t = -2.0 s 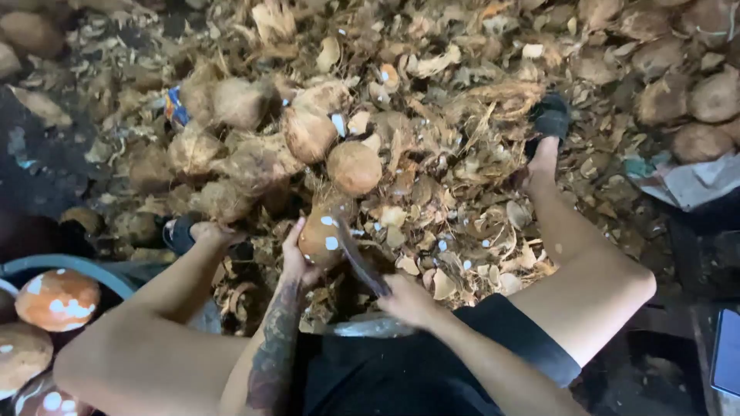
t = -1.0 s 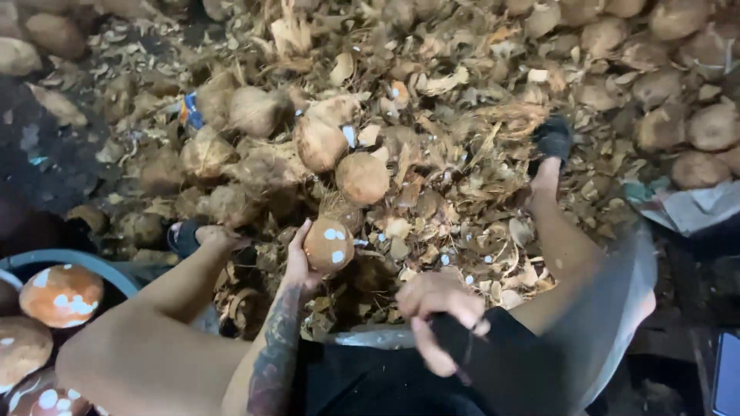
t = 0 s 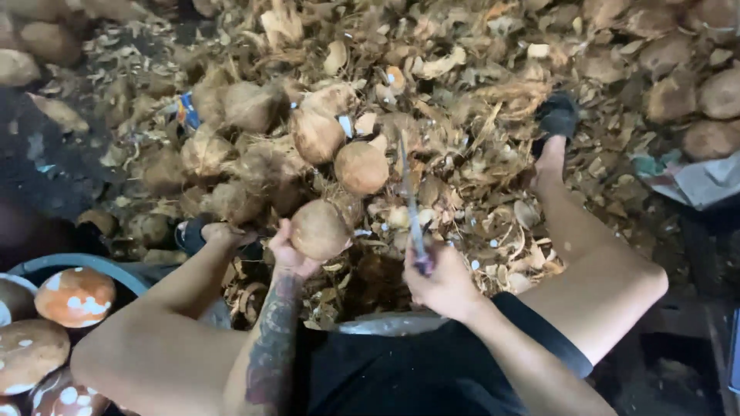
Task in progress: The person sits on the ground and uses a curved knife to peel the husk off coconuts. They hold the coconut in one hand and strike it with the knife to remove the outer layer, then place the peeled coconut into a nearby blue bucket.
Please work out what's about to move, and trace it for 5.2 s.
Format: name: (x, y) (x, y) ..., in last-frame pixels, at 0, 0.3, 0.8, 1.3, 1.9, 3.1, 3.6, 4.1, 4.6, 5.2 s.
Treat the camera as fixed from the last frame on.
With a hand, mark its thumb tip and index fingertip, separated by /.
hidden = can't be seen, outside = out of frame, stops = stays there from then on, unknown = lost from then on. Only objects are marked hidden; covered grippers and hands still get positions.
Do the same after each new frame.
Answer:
curved knife: (412, 208) (368, 267) (423, 206) (448, 248) (387, 256) (403, 243) (381, 234) (403, 278) stops
orange-brown peeled coconut with white spots: (319, 230) (329, 236) (325, 231) (343, 250) (343, 247) (348, 252) (344, 248) (31, 309) (107, 378) (87, 396)
left hand: (285, 216)/(317, 206) (310, 221)/(326, 221) (287, 212)/(320, 208) (333, 222)/(345, 228) (335, 215)/(341, 225) (342, 221)/(360, 225) (337, 218)/(342, 219) outside (52, 388)/(87, 357) outside/(8, 383)
right hand: (402, 259)/(406, 272) (388, 314)/(388, 316) (399, 253)/(401, 248) (430, 263)/(436, 266) (400, 288)/(401, 288) (408, 283)/(409, 268) (375, 240)/(381, 233) (86, 279)/(86, 193) (162, 378)/(122, 322) (90, 326)/(57, 235)

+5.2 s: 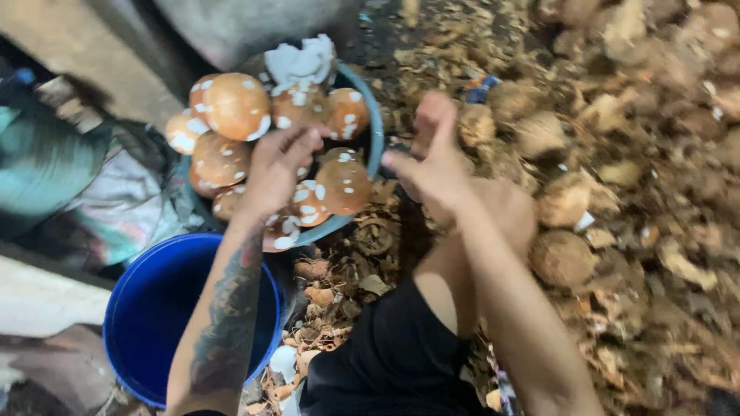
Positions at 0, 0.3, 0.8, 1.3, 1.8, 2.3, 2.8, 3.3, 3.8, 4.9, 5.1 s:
curved knife: (497, 370) (497, 370) (480, 341) (598, 391) outside outside outside (523, 327) (614, 350) (609, 340) (627, 369)
brown fibrous coconut: hidden hidden hidden hidden hidden hidden (553, 312) (486, 270) (501, 300) (521, 323) (512, 333)
left hand: (318, 129)/(330, 130) (569, 125)/(576, 117) (470, 252)/(465, 246) (538, 283)/(541, 282) (551, 348)/(547, 339) (537, 368)/(542, 346) (573, 279)/(562, 282) (502, 238)/(497, 254) (504, 294)/(505, 257) (503, 358)/(522, 333) (513, 352)/(535, 329)
right hand: (381, 153)/(438, 93) outside (469, 384)/(476, 372) outside outside outside outside (487, 365)/(486, 371) (533, 322)/(541, 332) (533, 314)/(548, 327) (577, 325)/(577, 339)

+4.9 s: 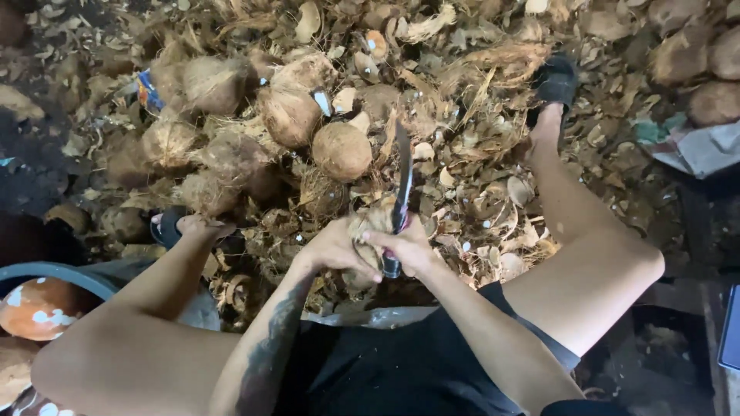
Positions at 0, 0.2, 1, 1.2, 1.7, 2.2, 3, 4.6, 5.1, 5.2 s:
curved knife: (402, 191) (436, 188) (541, 90) (494, 118) (425, 204) (366, 261) (370, 254) (369, 274) (392, 266) (406, 249)
brown fibrous coconut: (361, 245) (369, 253) (325, 221) (322, 237) (305, 214) (315, 225) (325, 223) (329, 238) (324, 235) (319, 229)
left hand: (377, 286)/(380, 237) (380, 270)/(382, 224) (294, 202)/(318, 203) (294, 216)/(313, 221) (264, 200)/(291, 191) (288, 213)/(306, 206) (302, 212)/(318, 205) (311, 219)/(318, 208) (300, 215)/(322, 209) (287, 214)/(318, 204)
right hand: (355, 234)/(374, 226) (391, 193)/(408, 194) (506, 121)/(518, 135) (495, 131)/(506, 141) (401, 266)/(407, 270) (373, 303)/(375, 302) (384, 305)/(385, 308) (382, 309)/(387, 315) (394, 297)/(395, 296) (401, 287)/(406, 288)

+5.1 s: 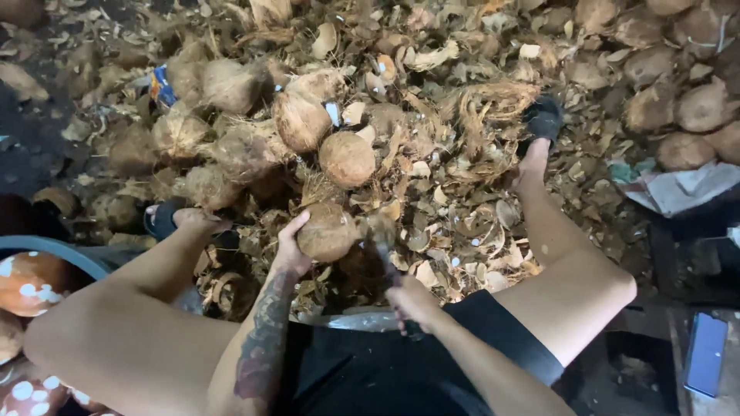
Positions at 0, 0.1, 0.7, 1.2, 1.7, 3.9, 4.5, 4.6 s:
curved knife: (390, 266) (406, 249) (388, 258) (381, 266) (363, 258) (461, 364) (404, 305) (379, 273)
brown fibrous coconut: (326, 232) (322, 225) (318, 219) (325, 233) (318, 228) (316, 233) (316, 224) (315, 223)
left hand: (306, 211)/(326, 208) (294, 207)/(323, 202) (283, 197)/(311, 197) (303, 207)/(318, 209) (292, 212)/(311, 209) (296, 209)/(318, 209) (290, 211)/(308, 208) (281, 207)/(304, 197)
right hand: (389, 296)/(390, 296) (398, 285)/(404, 286) (388, 300)/(391, 305) (386, 302)/(390, 312) (376, 308)/(378, 310) (388, 302)/(388, 299) (386, 307)/(382, 308) (382, 304)/(379, 307)

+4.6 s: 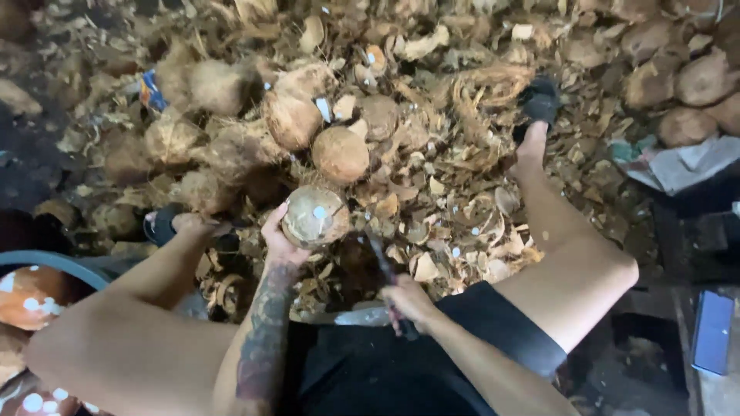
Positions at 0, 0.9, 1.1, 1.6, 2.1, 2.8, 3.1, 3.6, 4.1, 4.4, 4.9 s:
curved knife: (383, 263) (519, 259) (357, 251) (426, 303) (549, 325) (353, 254) (404, 222) (390, 242) (366, 259) (346, 255) (366, 263)
brown fibrous coconut: (316, 216) (314, 225) (316, 220) (319, 223) (321, 241) (313, 235) (321, 234) (321, 230) (321, 226) (316, 212) (317, 224)
left hand: (281, 202)/(303, 191) (290, 199)/(312, 202) (295, 197)/(316, 200) (302, 198)/(323, 202) (307, 212)/(324, 219) (306, 208)/(324, 220) (299, 210)/(322, 212) (296, 208)/(317, 210) (299, 215)/(312, 195) (288, 198)/(311, 190) (287, 198)/(319, 196)
right hand: (387, 294)/(384, 297) (407, 282)/(411, 287) (378, 292)/(381, 279) (382, 270)/(384, 270) (404, 299)/(409, 309) (401, 291)/(393, 290) (390, 282)/(396, 297) (396, 289)/(403, 298) (378, 299)/(381, 306) (353, 324)/(359, 319) (380, 323)/(376, 316)

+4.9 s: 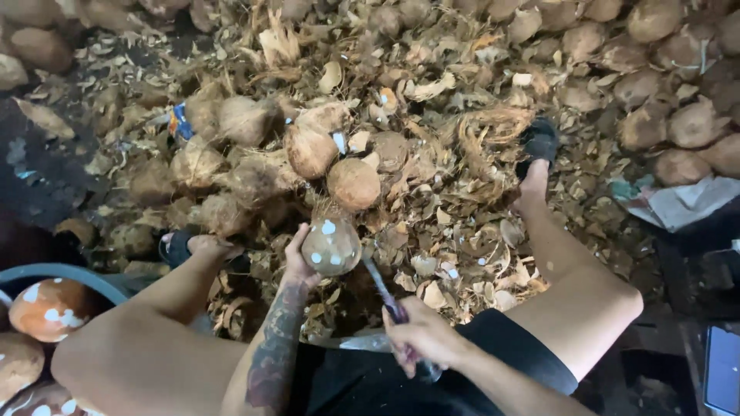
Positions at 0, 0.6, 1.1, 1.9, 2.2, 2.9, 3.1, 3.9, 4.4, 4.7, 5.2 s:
curved knife: (380, 283) (391, 255) (402, 264) (560, 336) (378, 274) (423, 249) (588, 331) (396, 284) (350, 275) (399, 254) (383, 272)
brown fibrous coconut: (331, 246) (326, 238) (324, 243) (322, 240) (327, 238) (336, 259) (331, 254) (326, 241) (320, 249) (322, 243) (316, 237)
left hand: (303, 220)/(333, 220) (297, 218)/(325, 214) (298, 220)/(319, 217) (301, 218)/(321, 218) (307, 218)/(328, 221) (322, 234)/(337, 236) (318, 234)/(333, 235) (289, 225)/(328, 218) (316, 222)/(324, 231) (289, 228)/(319, 222) (286, 216)/(312, 208)
right hand: (392, 343)/(389, 335) (400, 312)/(402, 317) (400, 309)/(404, 315) (392, 294)/(393, 295) (384, 325)/(390, 332) (394, 323)/(396, 315) (424, 344)/(424, 346) (393, 322)/(397, 323) (395, 311)/(394, 312) (393, 304)/(397, 310) (385, 305)/(388, 305)

